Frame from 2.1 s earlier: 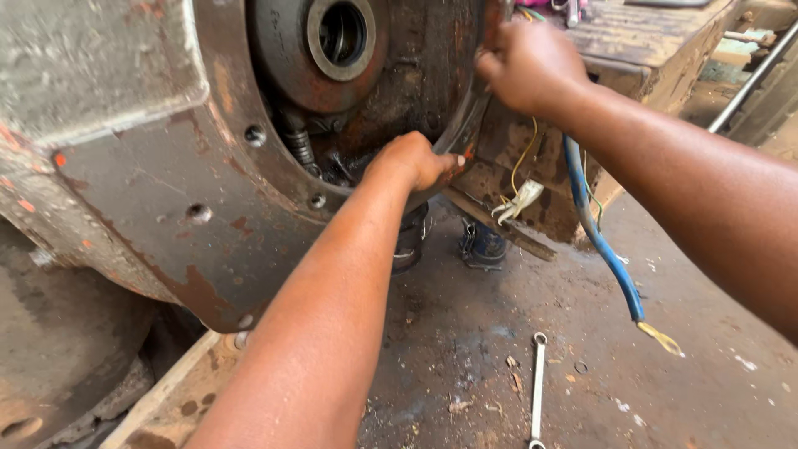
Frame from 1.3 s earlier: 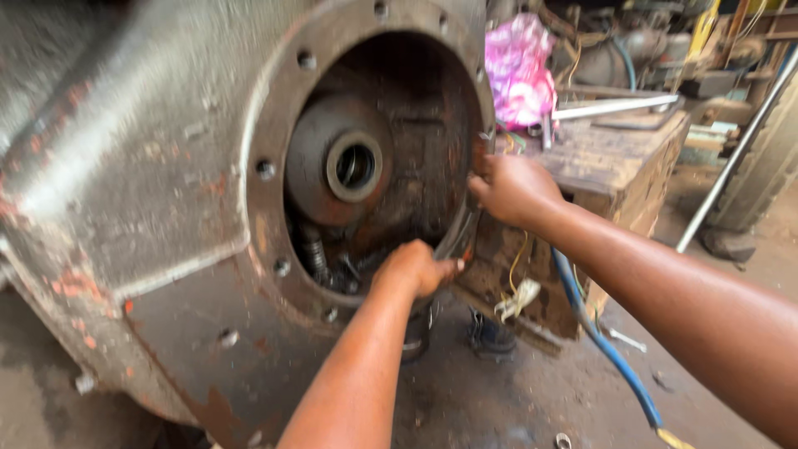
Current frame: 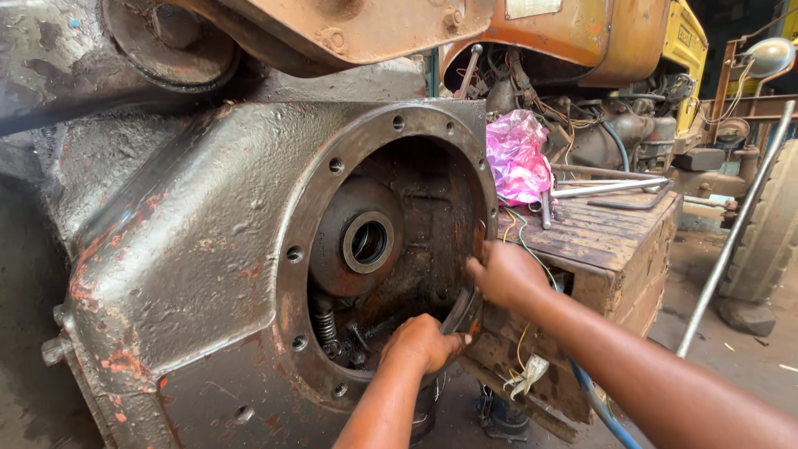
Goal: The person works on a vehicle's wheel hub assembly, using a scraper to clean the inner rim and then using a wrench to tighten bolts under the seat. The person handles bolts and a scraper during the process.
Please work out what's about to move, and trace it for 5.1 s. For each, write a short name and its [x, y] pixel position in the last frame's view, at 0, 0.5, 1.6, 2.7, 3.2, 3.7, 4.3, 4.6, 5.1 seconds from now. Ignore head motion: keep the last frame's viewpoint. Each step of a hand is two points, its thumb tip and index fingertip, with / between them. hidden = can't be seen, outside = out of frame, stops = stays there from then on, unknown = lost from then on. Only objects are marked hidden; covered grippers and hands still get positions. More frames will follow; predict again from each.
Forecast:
flat metal scraper blade: [479, 243] [481, 248] [459, 252] [489, 242] [482, 248] [492, 256] [478, 275] [493, 261] [469, 275]
right hand: [465, 268]/[478, 263] [464, 276]/[473, 288] [454, 284]/[464, 291] [471, 275]/[486, 282] [471, 279]/[485, 284] [477, 285]/[487, 296] [477, 293]/[486, 300] [477, 285]/[488, 298] [460, 288]/[469, 299]

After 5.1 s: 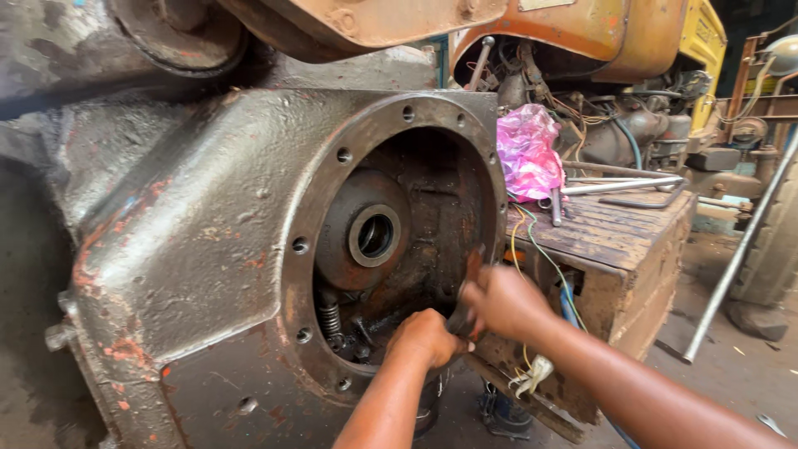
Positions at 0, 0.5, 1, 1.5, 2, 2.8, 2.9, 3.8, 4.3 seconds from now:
flat metal scraper blade: [473, 268] [469, 263] [460, 281] [470, 284] [458, 296] [471, 367] [472, 365] [475, 350] [482, 349]
left hand: [470, 349]/[446, 336] [465, 345]/[434, 335] [377, 416]/[338, 380] [378, 417]/[330, 385] [380, 416]/[336, 382] [384, 413]/[331, 387] [383, 412]/[333, 384] [388, 411]/[337, 382] [389, 419]/[332, 391]
right hand: [463, 281]/[472, 292] [461, 287]/[470, 293] [445, 303]/[447, 312] [456, 300]/[464, 308] [451, 310]/[455, 326] [488, 363]/[478, 360] [502, 387]/[495, 389] [473, 357]/[466, 343] [482, 369]/[482, 344]

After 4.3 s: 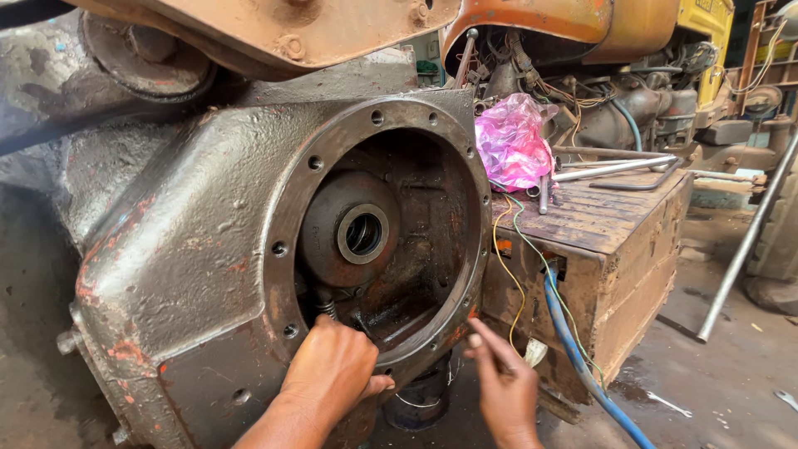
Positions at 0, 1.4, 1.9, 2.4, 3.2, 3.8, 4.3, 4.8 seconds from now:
flat metal scraper blade: [475, 328] [472, 315] [471, 329] [466, 375] [450, 348] [453, 339] [469, 308] [461, 322]
left hand: [386, 398]/[331, 375] [391, 393]/[332, 376] [393, 388]/[335, 371] [398, 385]/[344, 365] [433, 368]/[402, 355] [435, 352]/[410, 344] stops
right hand: [476, 347]/[475, 324] [481, 336]/[475, 317] [476, 347]/[468, 330] [472, 397]/[462, 346] [451, 359]/[452, 344] [456, 347]/[456, 339] [465, 321]/[468, 316] [459, 336]/[463, 329]

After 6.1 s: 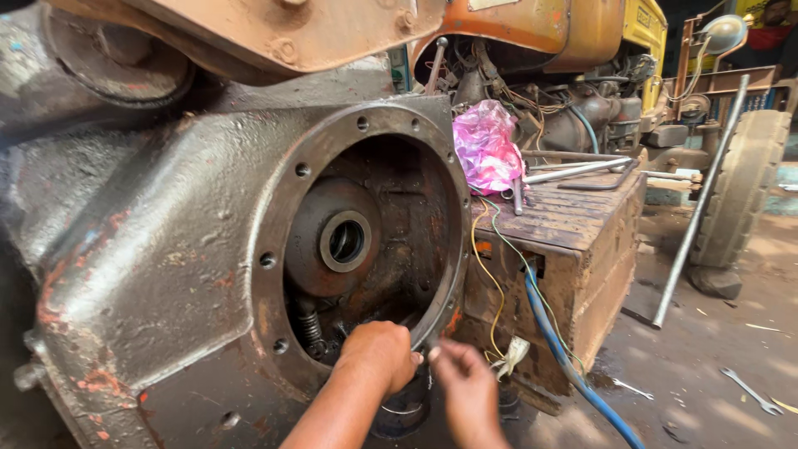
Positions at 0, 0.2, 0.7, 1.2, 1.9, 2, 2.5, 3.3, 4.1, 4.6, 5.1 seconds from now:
flat metal scraper blade: [434, 347] [451, 320] [447, 326] [438, 336] [457, 297] [459, 296] [471, 261] [476, 264] [475, 384] [445, 407] [422, 425]
left hand: [417, 360]/[392, 359] [418, 364]/[392, 361] [419, 360]/[392, 358] [422, 359]/[396, 356] [423, 357]/[396, 355] [423, 355]/[398, 354] [424, 363]/[396, 362] [431, 365]/[403, 358] [438, 359]/[413, 350] [422, 373]/[389, 365] [376, 374]/[332, 383]
right hand: [441, 345]/[445, 338] [450, 330]/[450, 325] [446, 340]/[449, 334] [438, 345]/[440, 337] [459, 306]/[460, 298] [462, 302]/[464, 294] [473, 275]/[475, 269] [477, 276]/[477, 271] [473, 389]/[473, 375] [445, 421]/[447, 400] [425, 447]/[427, 410]

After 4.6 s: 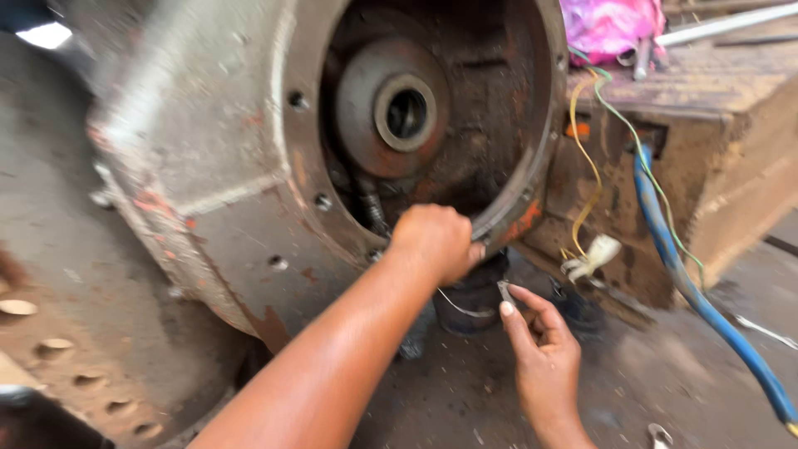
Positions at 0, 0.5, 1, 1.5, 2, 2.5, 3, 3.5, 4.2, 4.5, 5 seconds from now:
flat metal scraper blade: [507, 296] [481, 309] [472, 268] [413, 268] [545, 233] [746, 61] outside outside outside outside outside
left hand: [484, 260]/[451, 249] [434, 255]/[390, 259] [383, 212]/[340, 220] [413, 213]/[367, 219] [391, 207]/[341, 202] [414, 203]/[347, 197] unknown
right hand: [505, 308]/[510, 290] [482, 328]/[489, 296] [465, 288]/[464, 252] [417, 296]/[411, 256] [539, 250]/[540, 204] [761, 84]/[739, 35] outside outside outside outside outside

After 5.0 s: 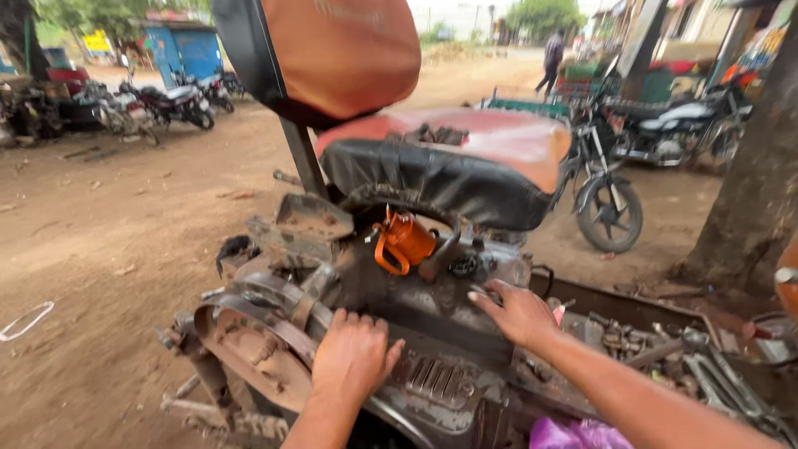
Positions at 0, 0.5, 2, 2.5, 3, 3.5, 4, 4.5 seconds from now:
black ring seal: [464, 266] [464, 266] [464, 266] [464, 266] [464, 266] [464, 266] [468, 272] [510, 280]
left hand: [402, 350]/[373, 343] [452, 331]/[418, 293] [439, 320]/[407, 309] [446, 322]/[412, 312] stops
right hand: [476, 299]/[487, 293] [488, 304]/[485, 286] [482, 309]/[480, 300] [477, 308]/[479, 302] [493, 264]/[496, 244] [477, 258]/[476, 241] [476, 245]/[472, 239] [517, 270]/[514, 270]

